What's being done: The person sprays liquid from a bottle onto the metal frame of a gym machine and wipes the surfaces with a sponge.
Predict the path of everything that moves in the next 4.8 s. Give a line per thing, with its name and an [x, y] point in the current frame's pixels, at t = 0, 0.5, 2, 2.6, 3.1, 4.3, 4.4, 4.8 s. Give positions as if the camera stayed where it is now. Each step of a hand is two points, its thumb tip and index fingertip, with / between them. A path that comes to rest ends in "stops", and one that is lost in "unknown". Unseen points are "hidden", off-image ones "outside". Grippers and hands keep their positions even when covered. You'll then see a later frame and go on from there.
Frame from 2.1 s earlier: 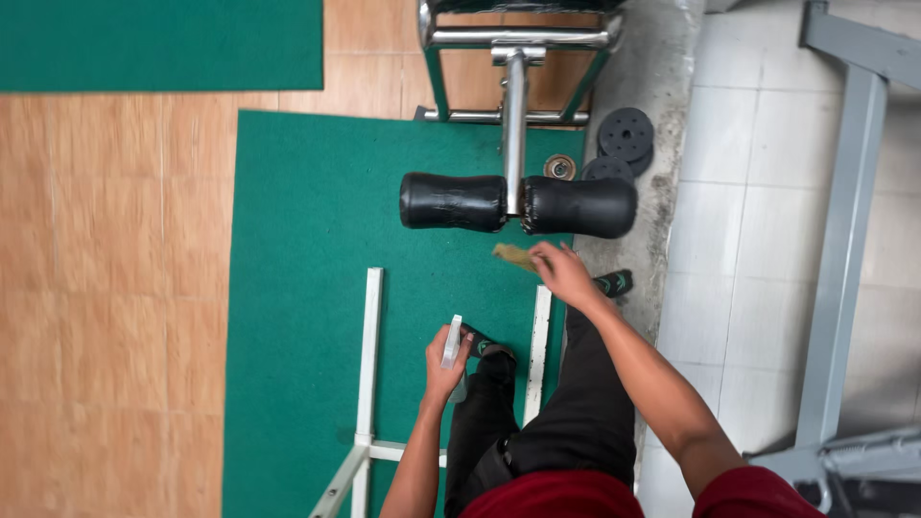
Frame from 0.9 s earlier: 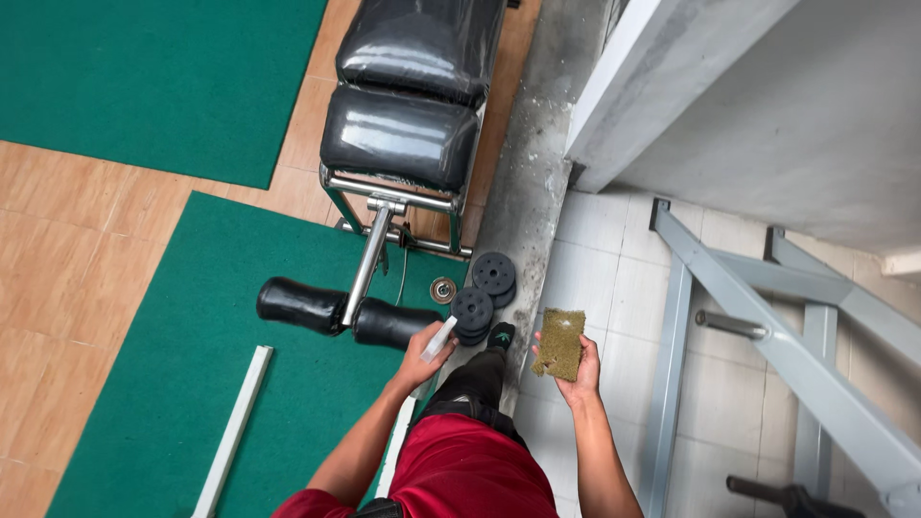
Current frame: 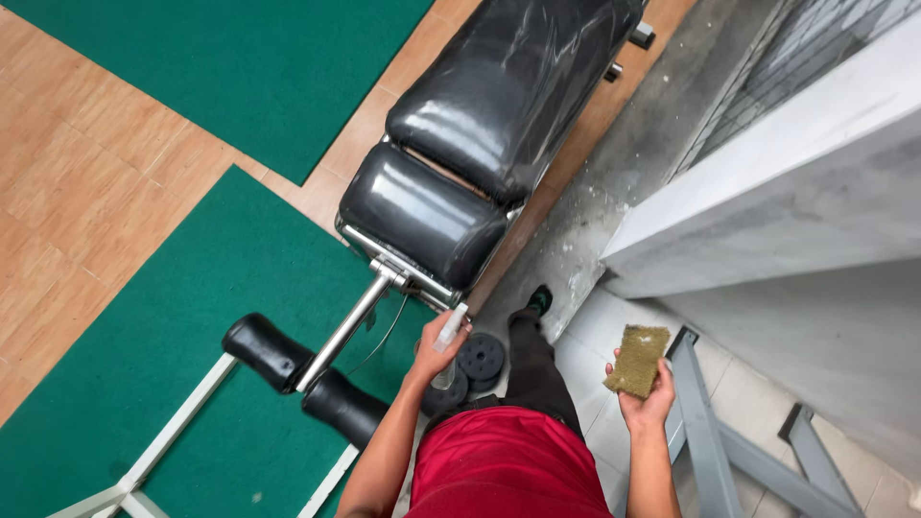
clear spray bottle with white nozzle: [448, 338] [535, 203] outside outside outside outside outside outside
olive-green scouring sponge: [636, 360] [663, 191] outside outside outside outside outside outside
left hand: [469, 329]/[464, 325] [556, 190]/[550, 190] outside outside outside outside outside outside
right hand: [663, 361]/[644, 344] [686, 182]/[675, 180] outside outside outside outside outside outside

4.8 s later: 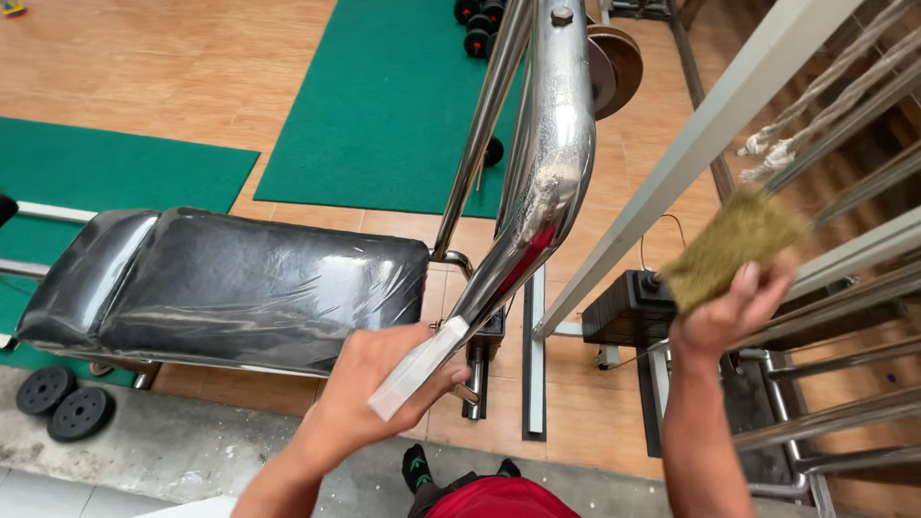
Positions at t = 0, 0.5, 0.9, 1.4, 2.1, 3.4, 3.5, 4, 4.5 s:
clear spray bottle with white nozzle: [410, 380] [339, 367] [368, 360] [340, 381] [319, 394] [358, 355] [340, 344] [345, 314] [355, 310]
olive-green scouring sponge: [731, 250] [494, 159] [472, 282] [572, 205] [511, 102] [528, 160] [511, 228] [642, 214] [465, 276]
left hand: [466, 371]/[433, 366] [378, 345]/[374, 347] [403, 340]/[398, 340] [375, 372]/[370, 374] [354, 381]/[353, 376] [393, 363]/[392, 341] [372, 350]/[372, 327] [372, 325]/[384, 277] [382, 318]/[379, 258]
right hand: [748, 271]/[760, 251] [521, 185]/[505, 175] [451, 310]/[443, 295] [482, 231]/[495, 210] [541, 83]/[516, 72] [485, 214]/[505, 220] [479, 265]/[488, 249] [533, 277]/[566, 229] [523, 286]/[483, 265]

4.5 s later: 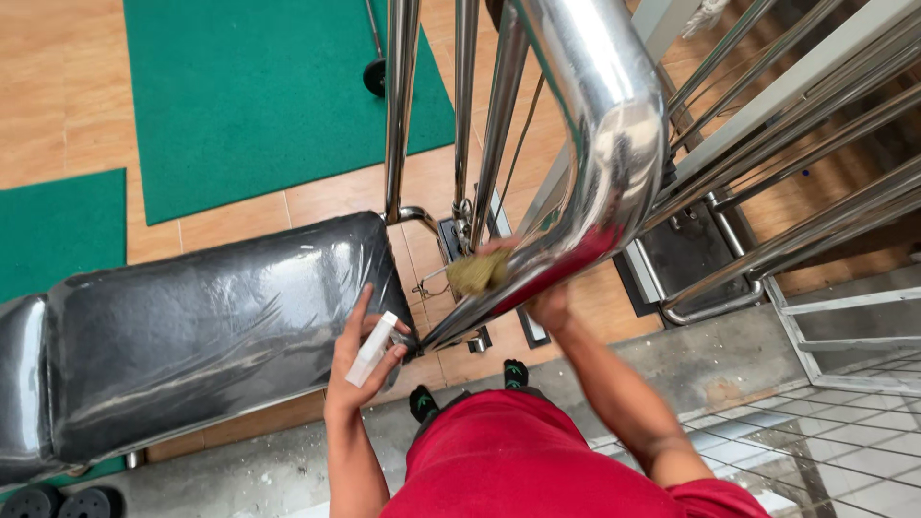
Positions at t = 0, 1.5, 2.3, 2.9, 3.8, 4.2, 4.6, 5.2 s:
clear spray bottle with white nozzle: [370, 354] [307, 388] [288, 406] [307, 406] [310, 397] [344, 387] [362, 367] [404, 360]
olive-green scouring sponge: [481, 273] [553, 168] [530, 286] [581, 297] [456, 331] [518, 302] [474, 324] [591, 261]
left hand: [402, 348]/[369, 284] [340, 382]/[334, 337] [317, 401]/[312, 359] [341, 400]/[339, 356] [343, 392]/[341, 350] [373, 386]/[378, 348] [385, 352]/[377, 317] [424, 347]/[417, 313]
right hand: [556, 265]/[493, 251] [539, 240]/[518, 205] [537, 309]/[569, 279] [522, 330]/[648, 264] [441, 314]/[473, 299] [500, 276]/[570, 222] [453, 306]/[492, 281] [547, 246]/[673, 130]

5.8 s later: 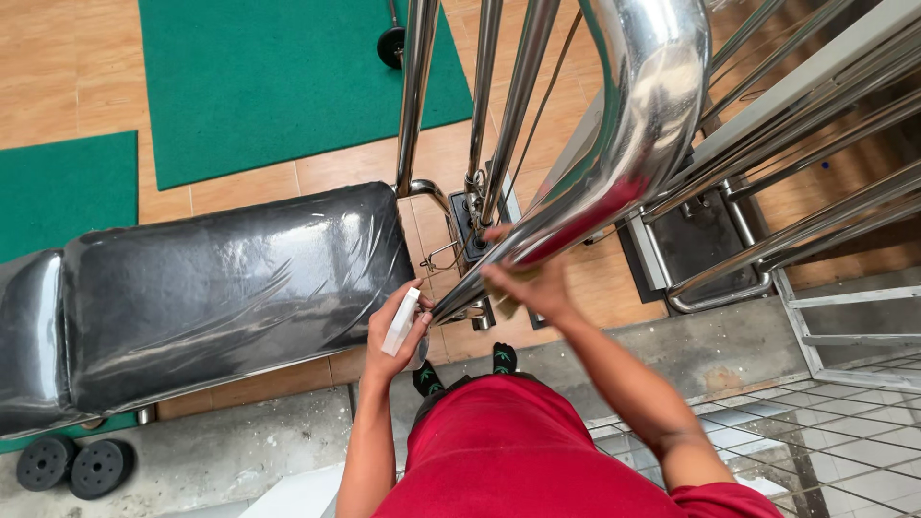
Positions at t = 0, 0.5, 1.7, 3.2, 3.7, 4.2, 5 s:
clear spray bottle with white nozzle: [401, 328] [390, 335] [397, 332] [397, 339] [404, 332] [409, 329] [394, 346]
olive-green scouring sponge: [512, 282] [507, 277] [541, 263] [476, 304] [604, 205] [646, 4] [641, 194]
left hand: [426, 315]/[419, 281] [416, 322]/[408, 288] [422, 322]/[414, 287] [424, 332]/[421, 297] [432, 326]/[431, 289] [436, 318]/[434, 282] [415, 330]/[403, 297]
right hand: [481, 266]/[495, 249] [477, 266]/[534, 232] [509, 254]/[537, 201] [455, 286]/[472, 258] [538, 186]/[575, 145] [580, 76]/outside [675, 165]/[724, 18]

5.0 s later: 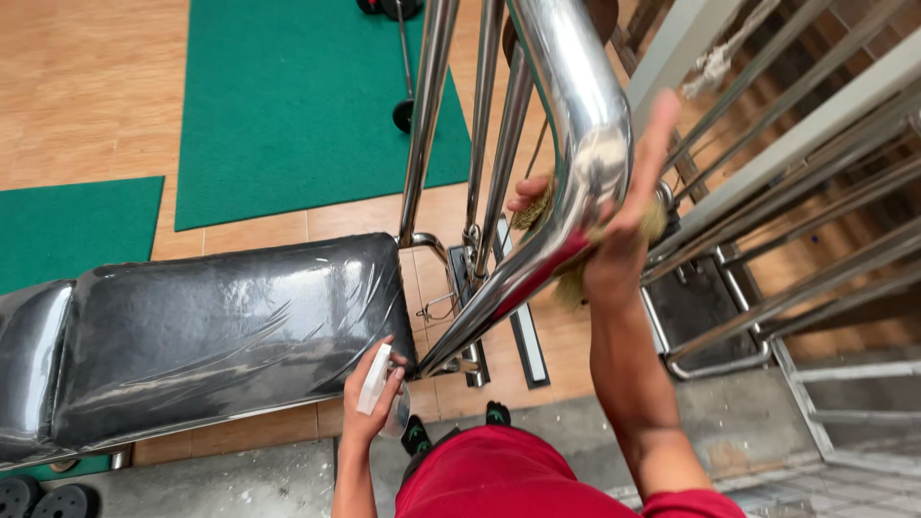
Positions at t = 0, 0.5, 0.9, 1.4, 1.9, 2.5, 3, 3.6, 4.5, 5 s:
clear spray bottle with white nozzle: [377, 387] [409, 370] [398, 392] [388, 404] [341, 391] [399, 409] [355, 416] [328, 424] [357, 401] [327, 436]
olive-green scouring sponge: [590, 242] [587, 40] [540, 247] [524, 275] [456, 340] [551, 429] [526, 348] [429, 373] [507, 331] [401, 371]
left hand: [398, 371]/[390, 338] [428, 355]/[418, 323] [419, 375]/[403, 346] [408, 387]/[393, 357] [366, 379]/[359, 348] [429, 407]/[420, 403] [376, 404]/[366, 400] [348, 416]/[341, 409] [374, 394]/[368, 387] [347, 429]/[342, 422]
right hand: [608, 216]/[653, 107] [530, 83]/[472, 47] [508, 287]/[455, 272] [498, 312]/[462, 287] [440, 360]/[423, 338] [544, 390]/[545, 396] [576, 362]/[556, 321] [415, 359]/[444, 350] [517, 324]/[549, 322] [428, 389]/[408, 364]

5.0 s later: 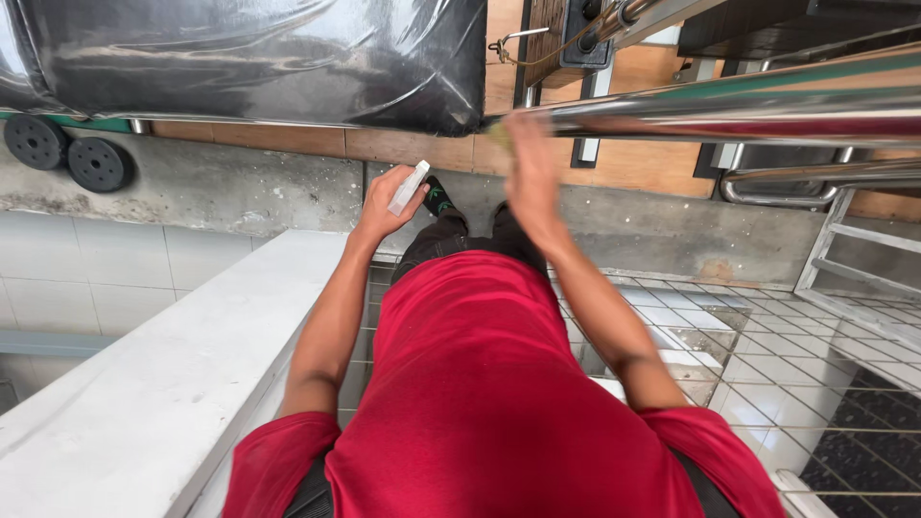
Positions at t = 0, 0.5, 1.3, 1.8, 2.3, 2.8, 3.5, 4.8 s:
clear spray bottle with white nozzle: [404, 191] [396, 198] [354, 185] [424, 178] [668, 182] outside [729, 119] [671, 184]
olive-green scouring sponge: [502, 135] [533, 121] [502, 119] [870, 212] [908, 163] outside outside hidden
left hand: [428, 189]/[423, 179] [415, 193]/[408, 185] [375, 181]/[370, 174] [444, 179]/[442, 170] [698, 195]/[695, 168] outside [750, 99]/[729, 118] [693, 164]/[681, 169]
right hand: [529, 167]/[516, 130] [529, 141]/[511, 111] [536, 106]/[520, 102] [866, 238]/[894, 199] [910, 182]/[917, 162] outside outside outside

